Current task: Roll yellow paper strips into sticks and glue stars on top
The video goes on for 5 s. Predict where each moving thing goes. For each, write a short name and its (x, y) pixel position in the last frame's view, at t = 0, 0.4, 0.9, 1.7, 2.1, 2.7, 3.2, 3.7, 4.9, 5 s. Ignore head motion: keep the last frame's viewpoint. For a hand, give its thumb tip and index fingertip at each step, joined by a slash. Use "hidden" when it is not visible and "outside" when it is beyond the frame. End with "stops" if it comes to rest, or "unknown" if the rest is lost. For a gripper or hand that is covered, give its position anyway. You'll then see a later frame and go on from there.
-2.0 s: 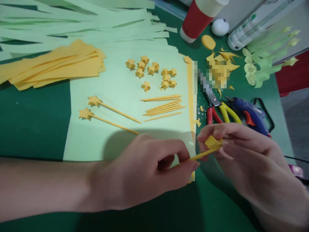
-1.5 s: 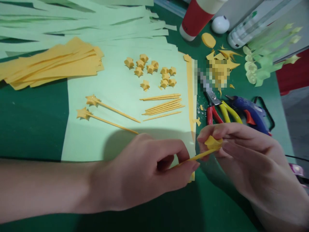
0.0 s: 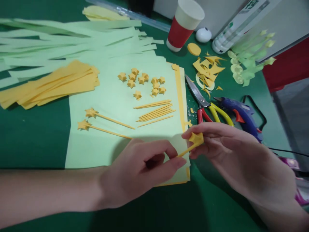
yellow paper star wand: (181, 155) (179, 157) (200, 175) (189, 190) (190, 191) (187, 190) (189, 185) (119, 102) (110, 108) (109, 108)
left hand: (180, 158)/(166, 172) (183, 158)/(168, 169) (182, 147)/(190, 130) (183, 157)/(203, 144) (184, 159)/(197, 143) (182, 158)/(197, 145) (183, 150)/(198, 140) (104, 76)/(102, 70) (99, 103)/(87, 94) (91, 95)/(81, 91)
right hand: (223, 134)/(202, 130) (213, 137)/(199, 127) (231, 143)/(202, 129) (221, 161)/(185, 142) (219, 157)/(182, 138) (226, 134)/(193, 132) (268, 109)/(291, 138) outside/(292, 112) (115, 108)/(119, 123) (115, 109)/(117, 124)

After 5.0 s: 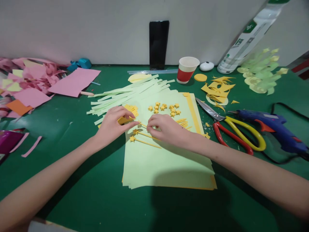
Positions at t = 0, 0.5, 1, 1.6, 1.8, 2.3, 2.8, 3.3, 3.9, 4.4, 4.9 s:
rolled yellow paper stick: (178, 134) (178, 134) (178, 134) (178, 134) (178, 134) (178, 134) (178, 134) (178, 134) (178, 134) (173, 137) (185, 141)
left hand: (139, 122)/(134, 120) (134, 120)/(134, 122) (134, 121)/(134, 122) (153, 132)/(155, 135) (180, 149)/(185, 155) (217, 217)/(221, 226) (215, 217)/(218, 224) (217, 218)/(218, 225) (217, 219)/(217, 225) (215, 219)/(214, 223) (216, 207)/(219, 211)
right hand: (150, 128)/(152, 137) (147, 130)/(149, 137) (148, 129)/(149, 137) (207, 129)/(207, 133) (226, 131)/(224, 130) (267, 88)/(277, 106) (249, 99)/(250, 93) (227, 91)/(236, 92) (210, 100)/(206, 97) (176, 134)/(179, 141) (185, 135)/(186, 140)

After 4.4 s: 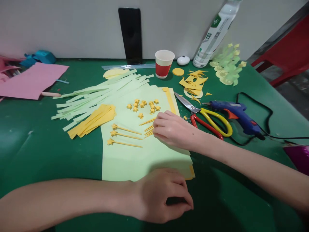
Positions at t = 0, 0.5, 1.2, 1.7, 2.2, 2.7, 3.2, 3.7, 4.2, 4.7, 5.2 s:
rolled yellow paper stick: (153, 134) (163, 137) (178, 163) (236, 139) (251, 112) (228, 117) (173, 156) (172, 155) (174, 158) (175, 155) (170, 155)
left hand: (192, 209)/(192, 212) (191, 198)/(194, 201) (182, 168)/(180, 183) (211, 145)/(205, 127) (218, 120)/(209, 126) (206, 131)/(215, 118) (173, 161)/(175, 170) (171, 159)/(176, 171) (172, 159)/(179, 173) (173, 163)/(180, 177) (170, 156)/(174, 172)
right hand: (155, 131)/(160, 137) (163, 131)/(164, 136) (174, 160)/(179, 162) (234, 105)/(233, 126) (265, 75)/(259, 95) (235, 102)/(227, 108) (183, 148)/(181, 149) (183, 147)/(181, 149) (181, 140)/(182, 144) (183, 134)/(187, 140) (179, 146)/(179, 149)

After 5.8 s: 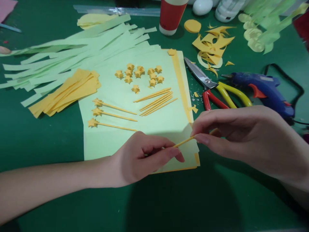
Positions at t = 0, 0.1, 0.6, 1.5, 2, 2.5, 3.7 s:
rolled yellow paper stick: (175, 146) (175, 146) (175, 142) (174, 149) (171, 148) (172, 149) (168, 145)
yellow paper star: (153, 77) (153, 77) (153, 77) (153, 77) (153, 77) (151, 76) (176, 128)
left hand: (178, 149)/(183, 166) (177, 149)/(184, 166) (177, 145)/(182, 163) (178, 150)/(179, 168) (175, 146)/(174, 164) (175, 150)/(176, 166) (172, 142)/(173, 160)
right hand: (189, 137)/(193, 144) (189, 137)/(192, 145) (195, 132)/(194, 142) (185, 140)/(187, 148) (161, 75)/(154, 78) (155, 76)/(150, 78) (252, 94)/(264, 85)

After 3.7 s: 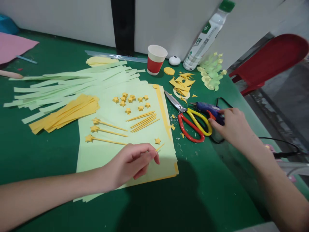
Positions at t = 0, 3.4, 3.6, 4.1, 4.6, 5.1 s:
rolled yellow paper stick: (152, 155) (156, 149) (153, 147) (151, 143) (149, 140) (152, 144)
yellow paper star: (158, 141) (158, 141) (158, 141) (158, 139) (162, 128) (159, 132)
blue hot glue gun: (214, 113) (238, 110) (225, 112) (220, 116) stops
left hand: (155, 152)/(156, 166) (153, 148)/(158, 157) (151, 145)/(154, 155) (150, 142)/(152, 153) (147, 139)/(150, 149) (150, 144)/(151, 150)
right hand: (210, 118)/(216, 112) (217, 121)/(245, 114) (212, 119)/(231, 117) (158, 142)/(157, 140) (166, 133)/(167, 126) (165, 133)/(163, 127)

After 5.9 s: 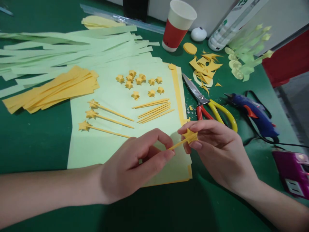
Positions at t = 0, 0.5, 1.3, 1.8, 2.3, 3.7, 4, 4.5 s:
rolled yellow paper stick: (171, 148) (172, 148) (172, 148) (174, 151) (175, 146) (114, 104) stops
yellow paper star: (191, 137) (192, 137) (192, 137) (197, 136) (202, 129) (84, 90) (85, 97) (87, 97)
left hand: (172, 151)/(170, 157) (172, 149)/(168, 157) (173, 150)/(168, 156) (175, 158)/(176, 176) (174, 151)/(179, 173) (164, 176)/(176, 191) stops
right hand: (187, 142)/(190, 131) (188, 141)/(194, 129) (188, 142)/(192, 131) (195, 141)/(198, 129) (178, 154)/(175, 156) (114, 101)/(113, 107) (117, 104)/(115, 110) (115, 103)/(116, 108)

